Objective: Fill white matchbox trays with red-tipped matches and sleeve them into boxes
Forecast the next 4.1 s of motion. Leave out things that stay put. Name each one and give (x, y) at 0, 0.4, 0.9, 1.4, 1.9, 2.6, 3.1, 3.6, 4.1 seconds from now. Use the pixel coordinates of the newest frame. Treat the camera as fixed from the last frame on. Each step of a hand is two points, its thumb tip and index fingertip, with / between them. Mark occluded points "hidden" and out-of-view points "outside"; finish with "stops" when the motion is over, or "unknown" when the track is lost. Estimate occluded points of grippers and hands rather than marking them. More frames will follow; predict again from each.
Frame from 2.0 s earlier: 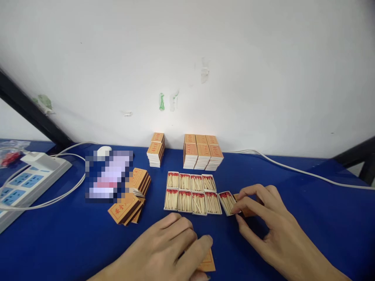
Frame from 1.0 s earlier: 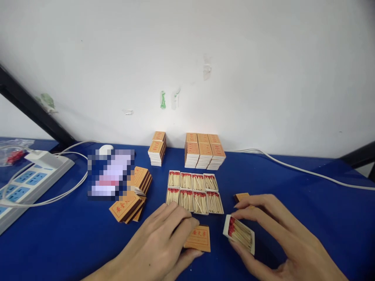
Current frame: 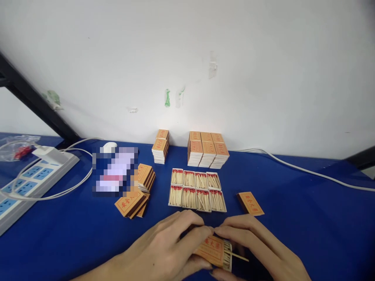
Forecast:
orange matchbox sleeve: (210, 251) (205, 238) (199, 246) (201, 239) (199, 231) (201, 231) (221, 264) (214, 250) (213, 247)
left hand: (211, 259)/(216, 234) (207, 251)/(214, 223) (195, 250)/(207, 236) (199, 242)/(208, 228) (201, 237)/(206, 219) (206, 239)/(209, 216) (217, 273)/(227, 243) (215, 265)/(224, 227) (215, 264)/(228, 226)
right hand: (219, 261)/(217, 234) (225, 225)/(218, 213) (232, 213)/(226, 219) (223, 227)/(221, 232) (225, 217)/(226, 229) (213, 229)/(220, 234) (236, 273)/(213, 231) (222, 250)/(208, 224) (219, 243)/(203, 222)

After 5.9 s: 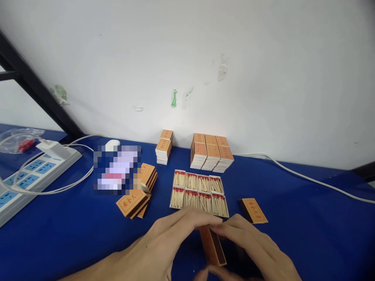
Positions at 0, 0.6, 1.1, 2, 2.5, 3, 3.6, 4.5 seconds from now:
orange matchbox sleeve: (213, 246) (210, 244) (261, 210) (249, 195) (244, 190) stops
white tray of matches: (220, 205) (220, 205) (220, 205) (220, 205) (220, 205) (221, 205) (233, 218) (231, 229)
orange matchbox sleeve: (145, 175) (145, 175) (145, 175) (147, 173) (147, 172) (150, 171) (207, 241) (200, 230)
left hand: (203, 267)/(226, 219) (194, 251)/(214, 207) (193, 241)/(206, 205) (167, 193)/(169, 175) (151, 175)/(143, 176) (153, 177)/(147, 176) (200, 237)/(212, 225) (192, 232)/(188, 234)
right hand: (216, 259)/(208, 226) (221, 246)/(203, 224) (254, 218)/(248, 195) (242, 201)/(235, 180) (241, 199)/(237, 175) (229, 217)/(221, 216) (241, 223)/(240, 221) (235, 232)/(230, 225)

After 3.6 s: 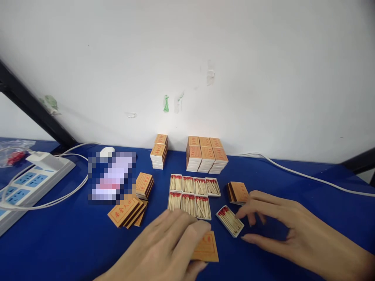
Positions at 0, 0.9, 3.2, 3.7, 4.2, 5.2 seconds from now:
white tray of matches: (230, 221) (226, 233) hidden hidden hidden hidden
orange matchbox sleeve: (204, 247) (197, 235) hidden (251, 190) (244, 191) (246, 190)
orange matchbox sleeve: (123, 210) (123, 210) (123, 210) (123, 210) (130, 203) (188, 239)
left hand: (198, 243)/(208, 229) (190, 238)/(185, 241) outside/(219, 209) (192, 244)/(196, 205) (150, 190)/(132, 168) (201, 253)/(195, 223)
right hand: (238, 225)/(237, 222) (232, 235)/(227, 228) unknown

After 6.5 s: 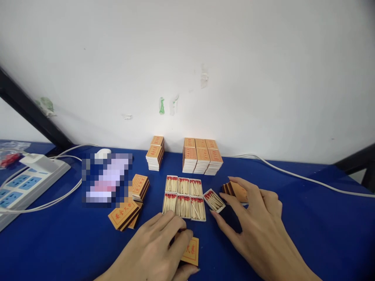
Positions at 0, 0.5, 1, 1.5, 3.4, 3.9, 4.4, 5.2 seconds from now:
white tray of matches: (214, 201) (216, 200) (209, 219) (209, 225) hidden hidden hidden hidden
orange matchbox sleeve: (188, 250) (185, 246) (184, 222) (184, 223) hidden (206, 262) (210, 254) (245, 192)
left hand: (192, 260)/(192, 238) (185, 260)/(186, 236) (190, 228)/(190, 209) (187, 229)/(190, 210) unknown
right hand: (220, 205)/(222, 197) (221, 204)/(223, 198) (218, 222)/(215, 210) (218, 230)/(212, 216) unknown

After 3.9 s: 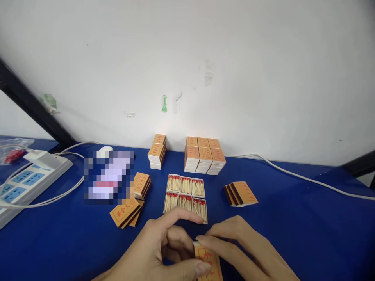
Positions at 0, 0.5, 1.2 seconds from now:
orange matchbox sleeve: (208, 262) (212, 255) (249, 193)
left hand: (211, 271)/(203, 225) (215, 278)/(205, 222) outside/(209, 226)

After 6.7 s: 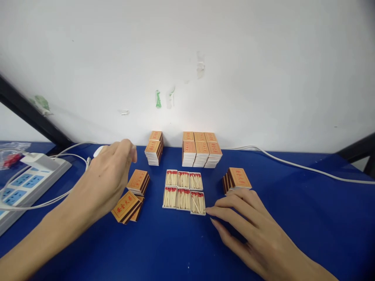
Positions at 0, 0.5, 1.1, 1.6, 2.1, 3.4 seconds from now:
orange matchbox sleeve: (125, 206) (130, 207) (135, 203) (180, 242) (191, 260) (193, 259)
left hand: (130, 153)/(129, 166) (137, 173)/(129, 176) (144, 177)/(130, 185) (183, 237)/(179, 232) (189, 252)/(180, 255) (188, 247)/(184, 250)
right hand: (217, 217)/(207, 215) (213, 214)/(206, 216) (211, 213)/(204, 220) (218, 214)/(215, 226) (203, 214)/(202, 223) (204, 200)/(208, 216)

